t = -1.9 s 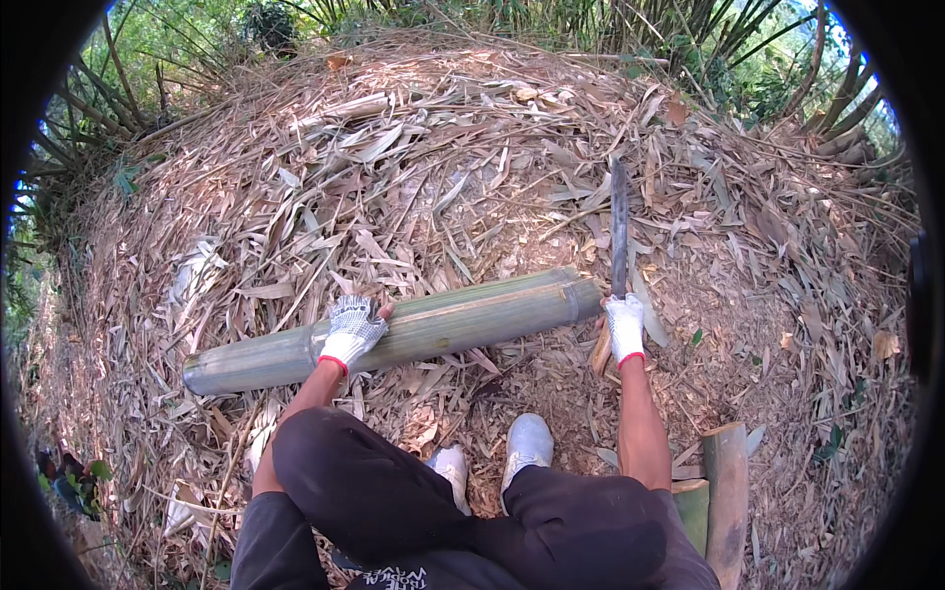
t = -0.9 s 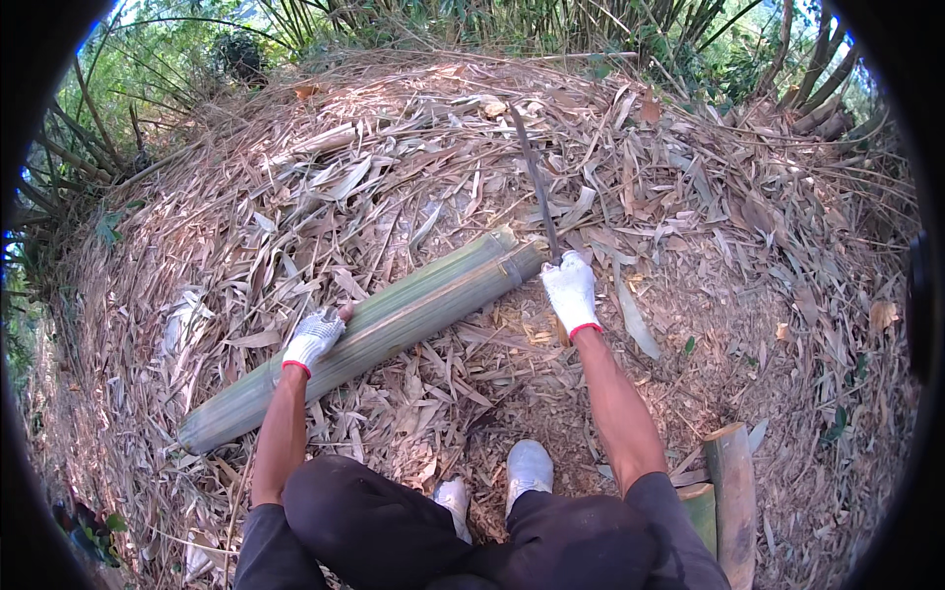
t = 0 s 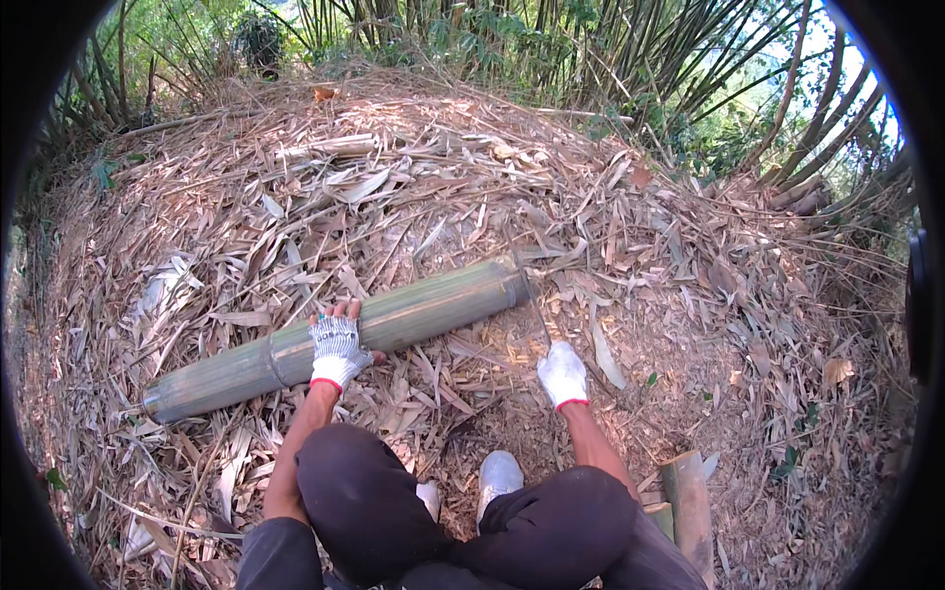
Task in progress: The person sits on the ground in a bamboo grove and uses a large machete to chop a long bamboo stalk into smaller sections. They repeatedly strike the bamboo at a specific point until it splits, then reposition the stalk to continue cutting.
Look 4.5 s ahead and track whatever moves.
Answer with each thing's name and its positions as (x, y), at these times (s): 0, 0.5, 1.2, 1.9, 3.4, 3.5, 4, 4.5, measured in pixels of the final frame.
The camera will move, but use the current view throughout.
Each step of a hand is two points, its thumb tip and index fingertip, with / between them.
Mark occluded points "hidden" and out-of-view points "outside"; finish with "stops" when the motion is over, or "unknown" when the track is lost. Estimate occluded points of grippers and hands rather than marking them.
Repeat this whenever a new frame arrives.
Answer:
long green bamboo section: (343, 336) (344, 335) (339, 332) (335, 328) (361, 319) (363, 318) (361, 330) (351, 335)
machete with wooden handle: (537, 313) (540, 285) (530, 314) (529, 253) (525, 325) (526, 327) (525, 333) (702, 263)
right hand: (543, 357)/(553, 353) (539, 341)/(552, 338) (535, 363)/(544, 359) (528, 327)/(538, 316) (517, 370)/(519, 376) (514, 372)/(516, 377) (530, 379)/(536, 381) (578, 282)/(591, 278)

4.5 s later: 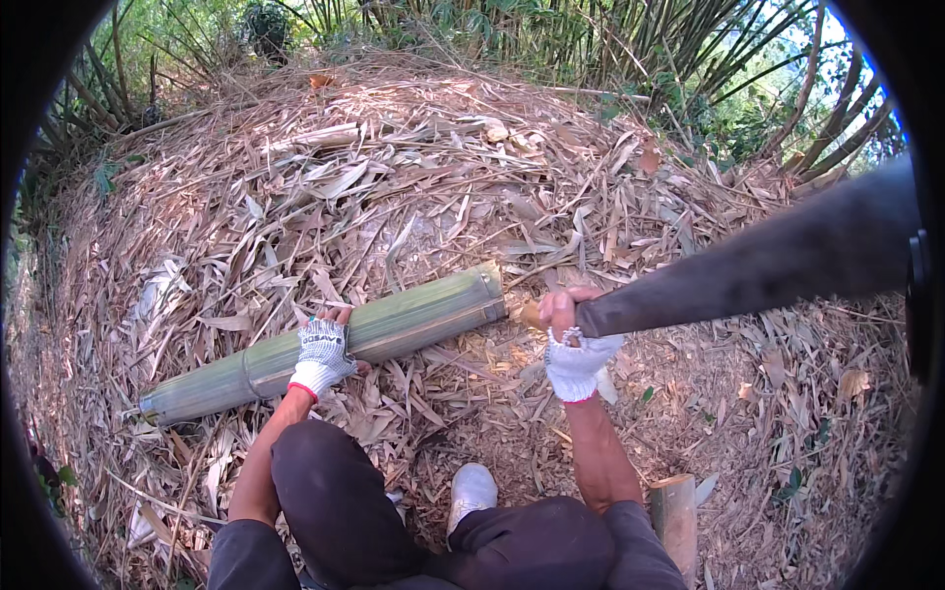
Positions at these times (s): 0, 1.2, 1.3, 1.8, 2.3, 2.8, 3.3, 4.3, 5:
long green bamboo section: (325, 342) (331, 344) (339, 345) (291, 362) (327, 349) (332, 349) (341, 353) (323, 354) (297, 354)
machete with wooden handle: (709, 280) (599, 239) (531, 307) (621, 247) (616, 194) (527, 317) (536, 323) (512, 278) (485, 289)
left hand: (364, 371)/(346, 308) (368, 369)/(354, 309) (380, 370)/(366, 311) (368, 371)/(350, 312) (367, 370)/(350, 311) (370, 375)/(353, 315) (381, 386)/(364, 327) (340, 324)/(332, 319) (327, 381)/(303, 323)
right hand: (551, 298)/(567, 293) (541, 320)/(550, 318) (545, 361)/(557, 356) (552, 306)/(557, 306) (554, 293)/(566, 292) (543, 358)/(554, 357) (544, 365)/(559, 361) (491, 325)/(503, 330) (500, 370)/(510, 358)

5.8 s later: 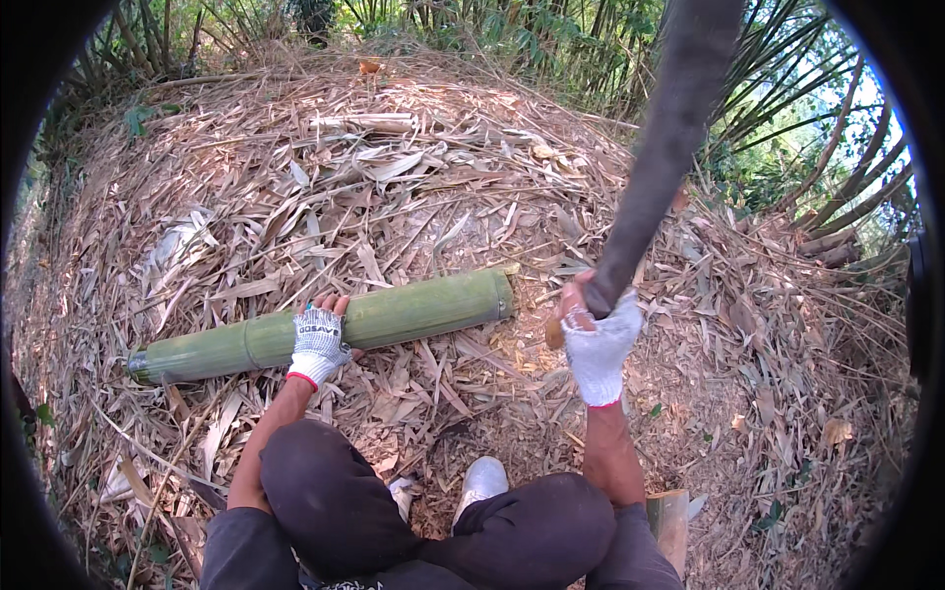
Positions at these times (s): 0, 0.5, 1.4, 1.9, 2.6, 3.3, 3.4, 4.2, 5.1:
long green bamboo section: (322, 329) (328, 330) (334, 339) (340, 341) (350, 333) (340, 316) (335, 317) (345, 315) (338, 321)
machete with wooden handle: (653, 184) (532, 306) (748, 332) (537, 336) (527, 270) (722, 251) (740, 323) (538, 309) (563, 198)
left hand: (357, 355)/(344, 298) (362, 359)/(349, 304) (349, 353)/(350, 320) (379, 359)/(357, 323) (377, 292)/(353, 299) (386, 338)/(364, 280) (383, 339)/(361, 280) (389, 337)/(368, 280) (383, 345)/(361, 287)
right hand: (571, 289)/(584, 272) (545, 364)/(555, 360) (634, 294)/(670, 282) (532, 389)/(533, 393) (505, 318)/(521, 328) (639, 268)/(659, 241) (639, 289)/(657, 262) (543, 349)/(553, 347) (550, 305)/(561, 297)

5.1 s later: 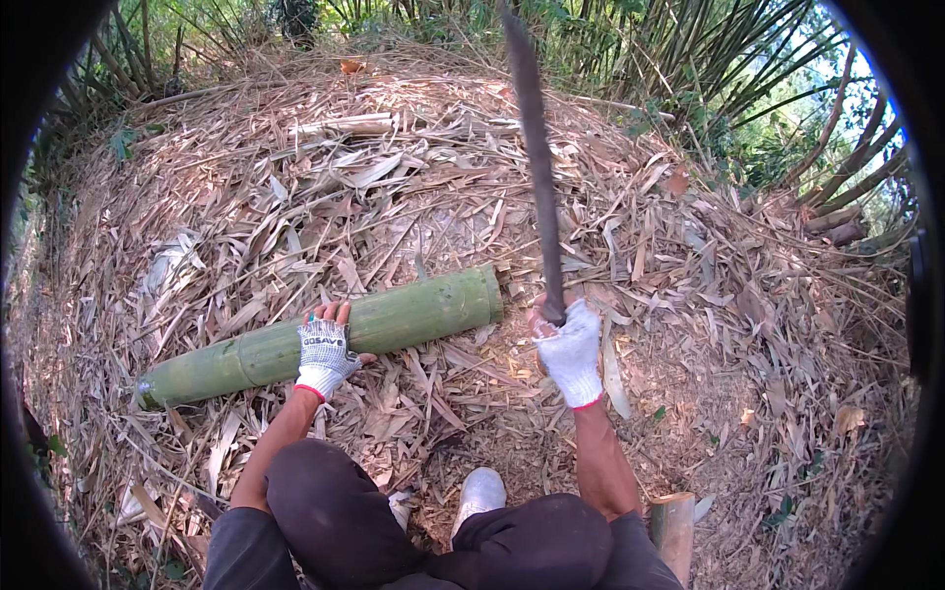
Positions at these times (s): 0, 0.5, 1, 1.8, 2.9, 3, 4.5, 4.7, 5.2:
long green bamboo section: (322, 339) (327, 345) (327, 345) (341, 338) (324, 326) (325, 325) (324, 339) stops
machete with wooden handle: (543, 199) (519, 316) (529, 345) (510, 269) (715, 347) (662, 254) (516, 308) (713, 235) (538, 277)
left hand: (369, 360)/(343, 303) (372, 370)/(347, 316) (370, 367)/(346, 314) (366, 298)/(352, 301) (371, 348)/(350, 285) (373, 349)/(352, 286) (375, 360)/(355, 303) stops
right hand: (534, 317)/(546, 308) (533, 366)/(542, 365) (529, 369)/(536, 366) (489, 325)/(504, 327) (577, 309)/(583, 301) (558, 332)/(565, 324) (533, 370)/(545, 364) (558, 297)/(580, 289) (544, 368)/(554, 359)

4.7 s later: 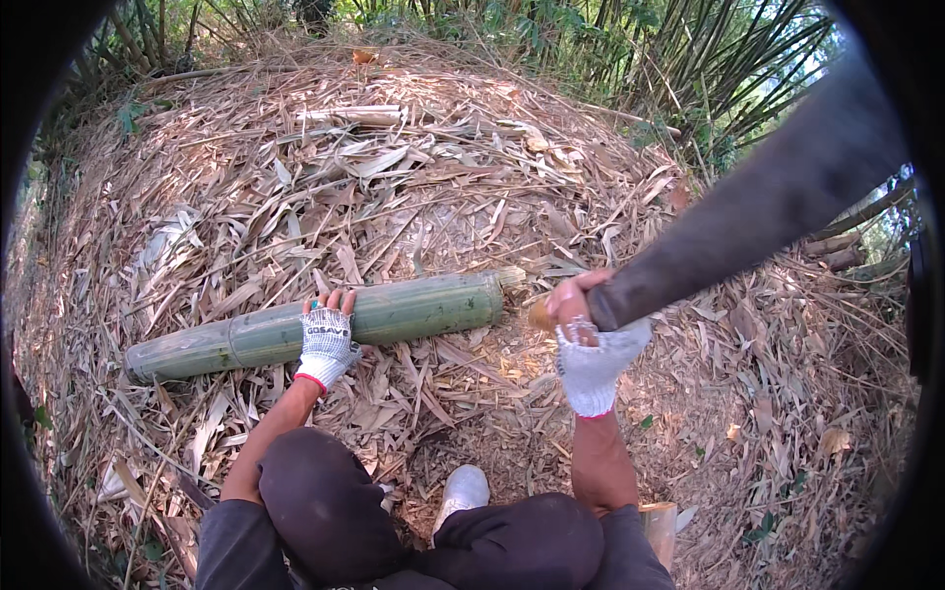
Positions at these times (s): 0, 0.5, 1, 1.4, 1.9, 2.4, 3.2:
long green bamboo section: (314, 324) (318, 326) (326, 324) (317, 329) (328, 311) (327, 315) (338, 313)
machete with wooden handle: (709, 243) (533, 277) (527, 353) (680, 234) (519, 274) (496, 320) (513, 265)
left hand: (363, 351)/(348, 293) (366, 352)/(349, 293) (371, 357)/(354, 299) (363, 357)/(345, 300) (359, 338)/(343, 275) (357, 342)/(343, 279) (351, 283)/(332, 276)
right hand: (554, 296)/(575, 289) (534, 367)/(544, 359) (524, 382)/(534, 382) (537, 302)/(544, 299) (508, 357)/(518, 355) (499, 380)/(509, 380) (493, 318)/(501, 322)

